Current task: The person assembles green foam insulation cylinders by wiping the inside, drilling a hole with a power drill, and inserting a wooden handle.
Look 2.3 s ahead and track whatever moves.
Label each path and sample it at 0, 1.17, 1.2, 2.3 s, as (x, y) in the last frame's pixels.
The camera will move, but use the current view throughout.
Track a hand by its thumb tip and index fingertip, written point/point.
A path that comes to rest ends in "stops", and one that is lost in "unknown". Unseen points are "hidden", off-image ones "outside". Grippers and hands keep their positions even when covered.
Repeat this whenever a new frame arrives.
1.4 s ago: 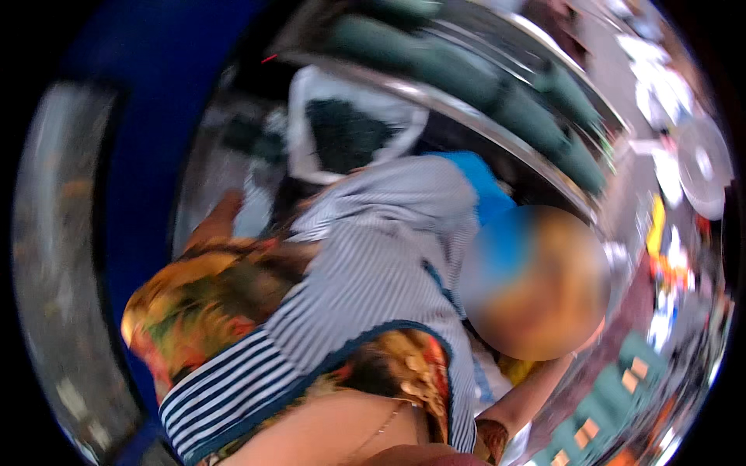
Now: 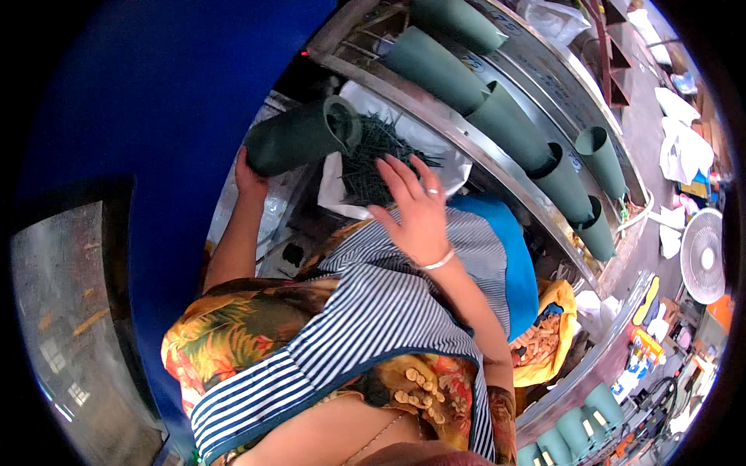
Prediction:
green foam cylinder: (301, 135) (488, 123) (507, 116) (555, 97)
left hand: (242, 147)/(255, 139) (437, 87)/(439, 77) (451, 74)/(452, 65) (461, 18)/(456, 16)
right hand: (377, 211)/(384, 164) (513, 214)/(550, 206) (511, 222)/(546, 215) (414, 261)/(418, 247)

